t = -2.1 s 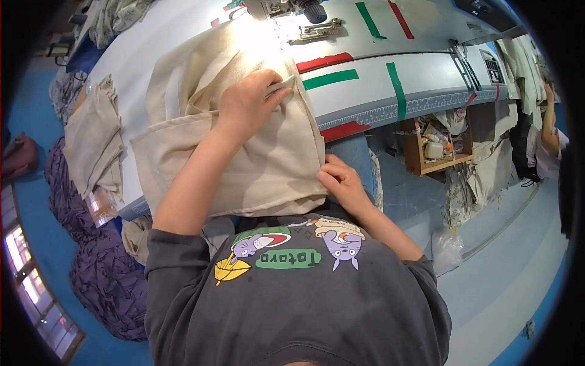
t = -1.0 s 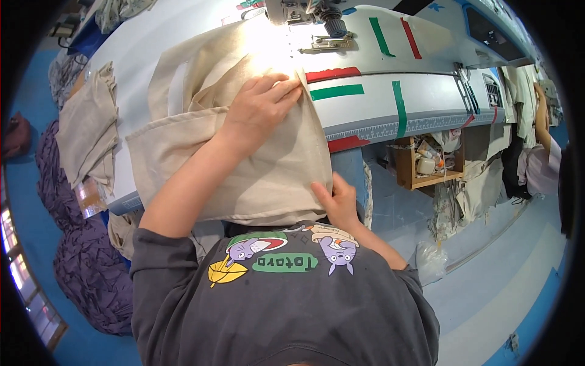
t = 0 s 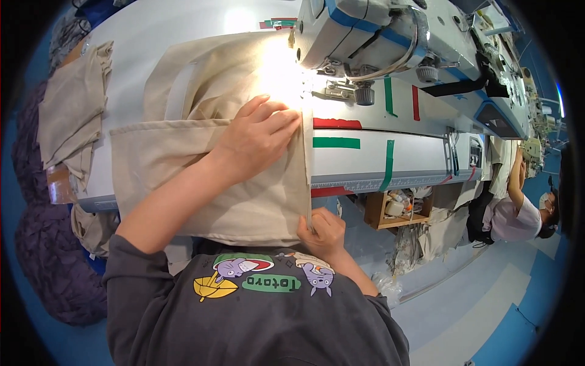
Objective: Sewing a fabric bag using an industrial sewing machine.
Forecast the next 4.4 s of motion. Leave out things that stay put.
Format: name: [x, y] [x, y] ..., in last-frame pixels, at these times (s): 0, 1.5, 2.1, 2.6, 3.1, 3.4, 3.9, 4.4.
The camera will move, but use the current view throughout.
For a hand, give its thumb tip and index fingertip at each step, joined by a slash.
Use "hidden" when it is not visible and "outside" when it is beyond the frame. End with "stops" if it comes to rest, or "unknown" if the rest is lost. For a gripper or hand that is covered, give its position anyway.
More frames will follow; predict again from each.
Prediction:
beige fabric bag: [219, 139] [218, 127] [221, 117] [221, 103] [224, 93] [219, 91] [211, 88] [203, 81]
left hand: [282, 136]/[303, 119] [282, 123]/[301, 95] [284, 106]/[299, 84] [282, 89]/[291, 70] [281, 97]/[291, 83] [290, 122]/[303, 107] [274, 133]/[285, 115] [97, 62]/[120, 36]
right hand: [300, 218]/[313, 227] [306, 199]/[314, 208] [315, 192]/[318, 194] [312, 179]/[317, 176] [312, 163]/[309, 157] [311, 158]/[308, 153] [309, 146]/[308, 141] [305, 155]/[303, 146]

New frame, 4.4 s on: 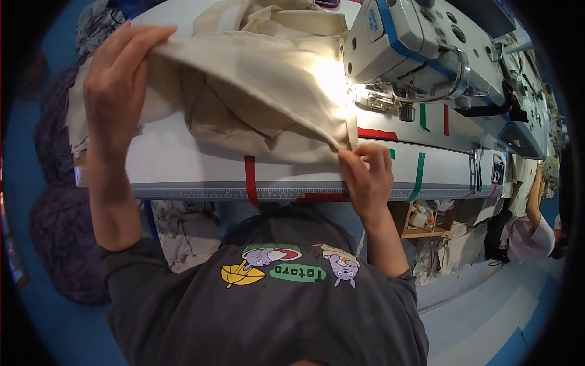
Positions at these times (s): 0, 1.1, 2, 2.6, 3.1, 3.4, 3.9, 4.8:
beige fabric bag: [258, 84] [252, 88] [257, 121] [263, 129] [264, 128] [262, 129] [261, 126] [262, 119]
left hand: [148, 52]/[175, 31] [274, 106]/[272, 99] [298, 180]/[306, 169] [321, 155]/[339, 142] [324, 163]/[336, 153] [328, 160]/[340, 148] [327, 153]/[340, 141] [331, 140]/[340, 128]
right hand: [344, 162]/[343, 154] [310, 153]/[318, 130] [301, 236]/[296, 233] [354, 174]/[364, 169] [347, 145]/[358, 155] [347, 149]/[357, 156] [346, 147]/[355, 150] [348, 136]/[355, 129]

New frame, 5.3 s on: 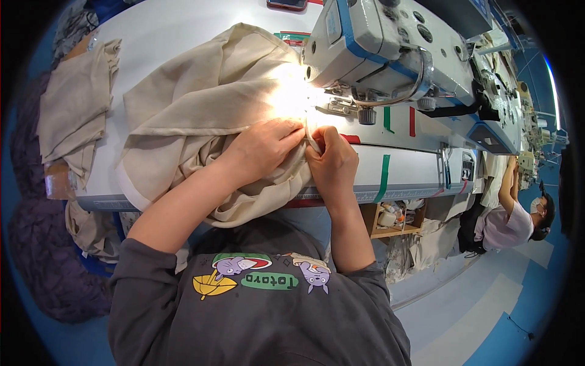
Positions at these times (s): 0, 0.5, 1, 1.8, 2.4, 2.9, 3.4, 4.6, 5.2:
beige fabric bag: [221, 124] [221, 114] [228, 115] [223, 118] [226, 125] [224, 120] [223, 114] [223, 104] [226, 101]
left hand: [290, 147]/[303, 131] [291, 128]/[302, 114] [276, 44]/[279, 31] [265, 146]/[285, 126] [266, 189]/[276, 178] [277, 171]/[265, 168] [281, 155]/[269, 153] [289, 156]/[299, 140] [283, 148]/[296, 136]
right hand: [310, 143]/[319, 137] [309, 131]/[316, 125] [312, 132]/[316, 126] [297, 220]/[291, 214] [294, 226]/[287, 219] [298, 195]/[292, 196] [298, 187]/[292, 187] [304, 171]/[297, 170] [294, 204]/[292, 201]

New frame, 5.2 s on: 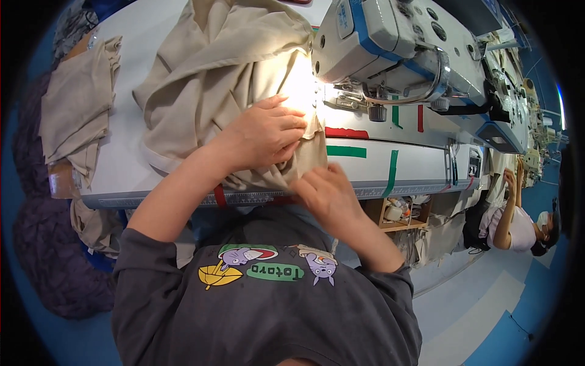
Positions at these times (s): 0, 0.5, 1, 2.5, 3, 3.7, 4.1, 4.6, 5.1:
beige fabric bag: [233, 95] [234, 102] [225, 93] [224, 85] [228, 87] [226, 84] [229, 84] [226, 84] [225, 80]
metal swing-arm sewing guide: [346, 102] [346, 102] [346, 102] [335, 102] [377, 156] stops
left hand: [292, 142]/[305, 131] [292, 150]/[301, 142] [283, 139]/[297, 130] [301, 129]/[305, 116] [300, 146]/[299, 134] [298, 145]/[314, 137] [299, 125]/[312, 110] [306, 135]/[316, 117] [307, 124]/[319, 108]
right hand: [303, 199]/[301, 196] [316, 125]/[330, 127] [318, 130]/[328, 127] [329, 110]/[334, 116] [368, 120]/[369, 125] [315, 111]/[329, 120] [321, 113]/[330, 117] [316, 132]/[322, 129] [314, 129]/[315, 122]

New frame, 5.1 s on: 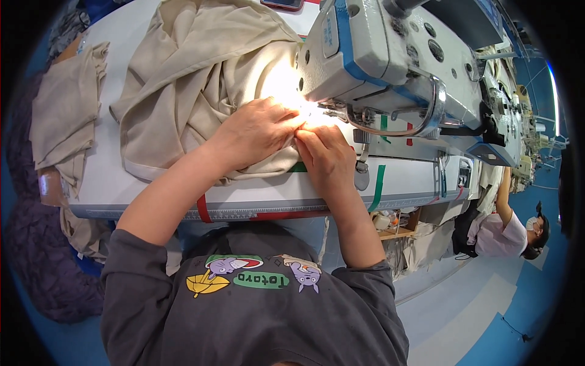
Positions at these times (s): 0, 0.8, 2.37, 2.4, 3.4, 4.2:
beige fabric bag: [208, 91] [216, 99] [220, 142] [220, 141] [215, 139] [218, 135]
metal swing-arm sewing guide: [362, 170] [362, 170] [362, 170] [362, 170] hidden [331, 132]
left hand: [291, 138]/[304, 121] [229, 121]/[243, 87] [291, 137]/[304, 125] [291, 138]/[304, 125] [283, 155]/[305, 135] [295, 152]/[311, 143]
right hand: [299, 143]/[300, 136] [273, 201]/[276, 179] [289, 248]/[281, 240] [289, 247]/[281, 239] [309, 163]/[310, 135] [331, 138]/[341, 120]

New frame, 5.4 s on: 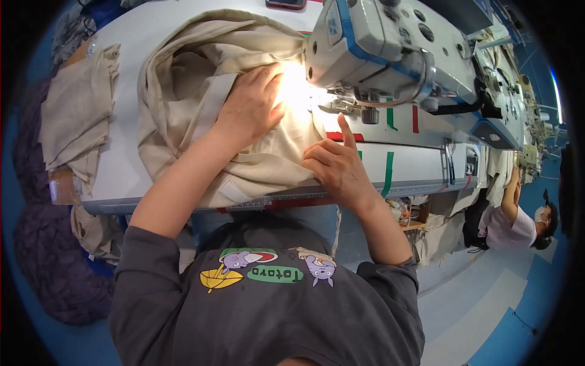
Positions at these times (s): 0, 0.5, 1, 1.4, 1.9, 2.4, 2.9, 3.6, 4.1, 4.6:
beige fabric bag: [230, 110] [232, 126] [239, 124] [239, 110] [240, 98] [233, 92] [231, 84] [227, 82] [235, 81] [237, 111]
left hand: [282, 105]/[283, 76] [181, 63]/[206, 29] [263, 144]/[264, 94] [271, 113]/[267, 64] [275, 100]/[280, 56] [283, 170]/[278, 161] [285, 144]/[278, 139] [300, 127]/[305, 113] [246, 157]/[240, 143] [230, 128]/[229, 101]
right hand: [313, 167]/[309, 168] [288, 225]/[288, 225] [311, 216]/[310, 219] [311, 199]/[313, 202] [308, 187]/[310, 188] [312, 127]/[323, 134] [315, 120]/[323, 126] [315, 118]/[324, 124] [294, 153]/[295, 137] [305, 213]/[306, 215]

